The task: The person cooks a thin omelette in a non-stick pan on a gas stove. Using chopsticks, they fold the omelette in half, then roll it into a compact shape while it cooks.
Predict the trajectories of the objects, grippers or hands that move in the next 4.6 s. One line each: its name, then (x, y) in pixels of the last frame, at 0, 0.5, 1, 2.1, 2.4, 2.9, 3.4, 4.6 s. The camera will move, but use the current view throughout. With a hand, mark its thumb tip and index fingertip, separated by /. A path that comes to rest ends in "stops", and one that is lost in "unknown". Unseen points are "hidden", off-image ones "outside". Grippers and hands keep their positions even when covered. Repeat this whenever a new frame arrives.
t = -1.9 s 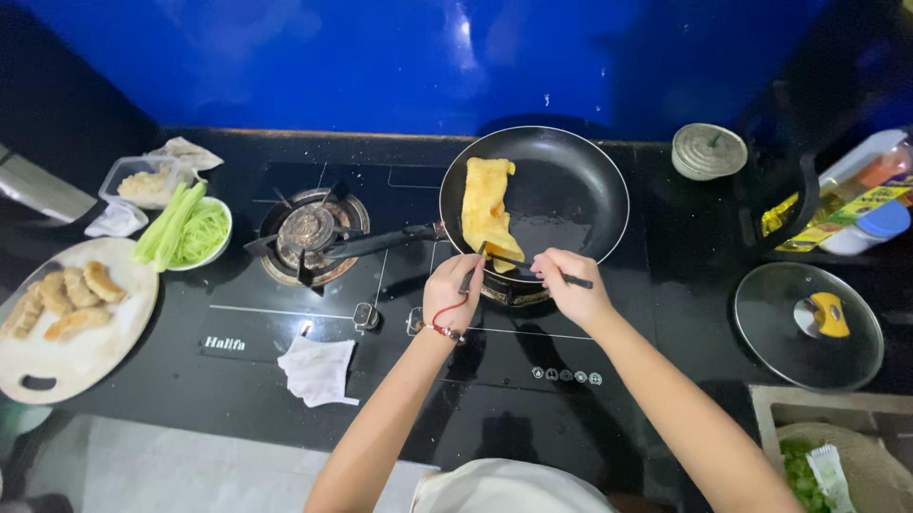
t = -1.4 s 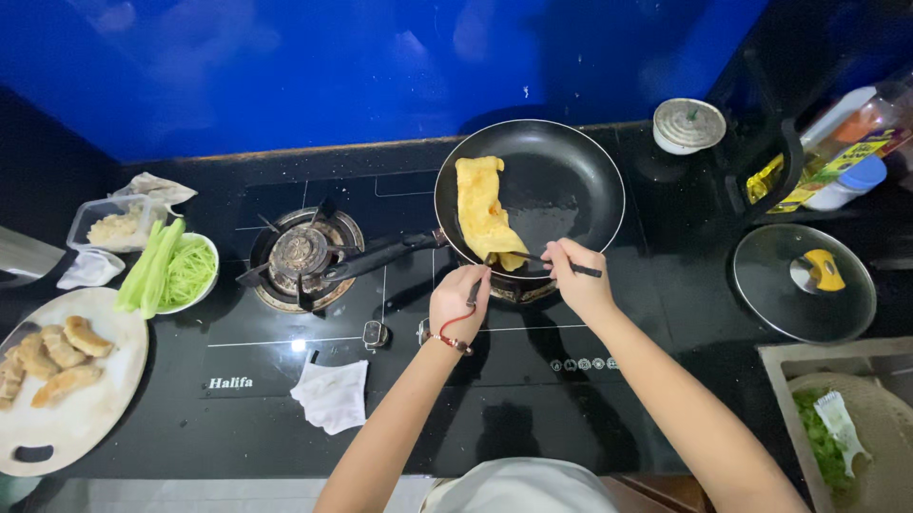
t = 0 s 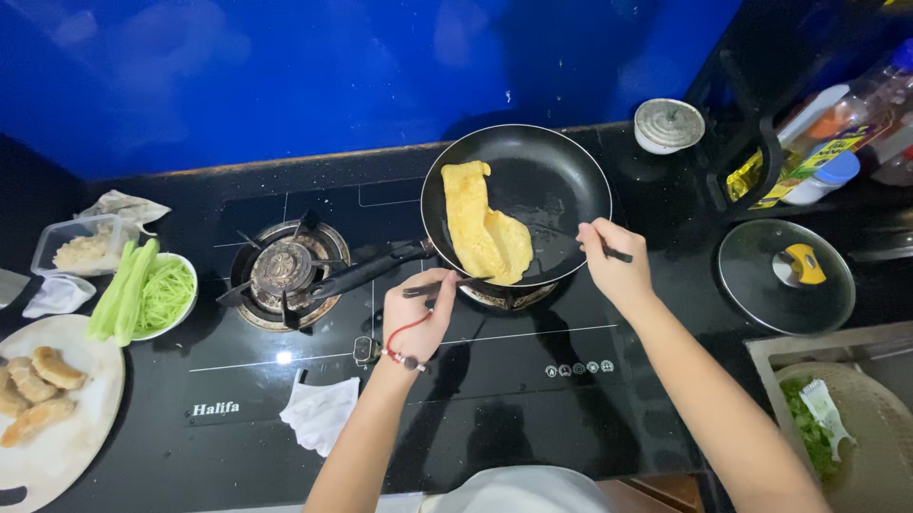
black non-stick frying pan: (516, 205) (516, 205) (523, 218) (523, 219) (522, 219) (527, 217) (526, 219) (524, 232)
thin yellow omelette: (482, 227) (473, 214) (473, 214) (481, 216) (485, 218) (485, 218) (504, 210) (484, 238)
black chopstick: (444, 284) (528, 259) (570, 175) (531, 211) (562, 196) (554, 203) (625, 179) (545, 191)
black chopstick: (602, 249) (528, 246) (572, 167) (532, 204) (561, 188) (555, 194) (624, 171) (545, 186)
left hand: (451, 277)/(452, 273) (544, 269)/(542, 247) (387, 287)/(369, 254) (394, 283)/(376, 271) (393, 283)/(377, 272) (402, 289)/(385, 278) (393, 274)/(379, 262) (390, 301)/(374, 287)
right hand: (583, 225)/(582, 236) (529, 259)/(516, 234) (553, 164)/(558, 170) (526, 194)/(540, 203) (551, 179)/(550, 189) (560, 181)/(561, 192) (647, 156)/(634, 168) (553, 166)/(550, 179)

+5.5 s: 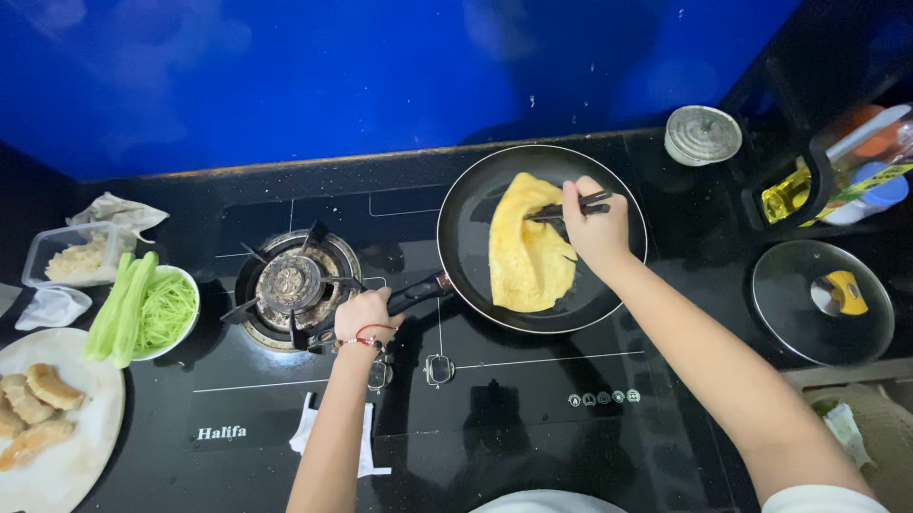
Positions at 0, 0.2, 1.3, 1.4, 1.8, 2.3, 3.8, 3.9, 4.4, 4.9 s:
black chopstick: (568, 214) (571, 215) (571, 199) (561, 201) (551, 208) (571, 217) (600, 193) (583, 200) (603, 208) (626, 214)
black chopstick: (569, 205) (573, 206) (572, 189) (560, 189) (552, 197) (573, 196) (600, 186) (587, 193) (603, 200) (626, 208)
right hand: (564, 186)/(574, 207) (570, 185)/(578, 205) (577, 171)/(571, 183) (563, 178)/(559, 190) (556, 176)/(550, 190) (581, 192)/(578, 196) (615, 157)/(601, 182) (589, 167)/(583, 189) (618, 177)/(608, 196) (650, 182)/(636, 203)

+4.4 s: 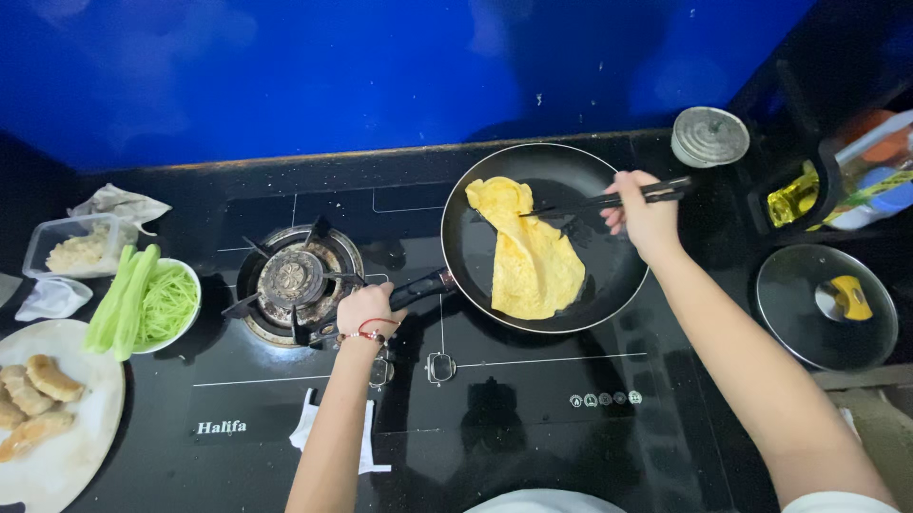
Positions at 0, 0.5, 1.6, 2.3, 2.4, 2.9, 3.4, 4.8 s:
black chopstick: (606, 205) (629, 212) (605, 172) (619, 169) (634, 177) (626, 208) (685, 242) (614, 293)
black chopstick: (606, 198) (630, 206) (605, 167) (619, 165) (634, 173) (626, 202) (685, 235) (621, 278)
right hand: (622, 174)/(611, 193) (653, 180)/(639, 201) (621, 134)/(614, 157) (644, 133)/(635, 151) (650, 146)/(642, 163) (659, 173)/(647, 195) (711, 210)/(694, 229) (630, 270)/(617, 280)

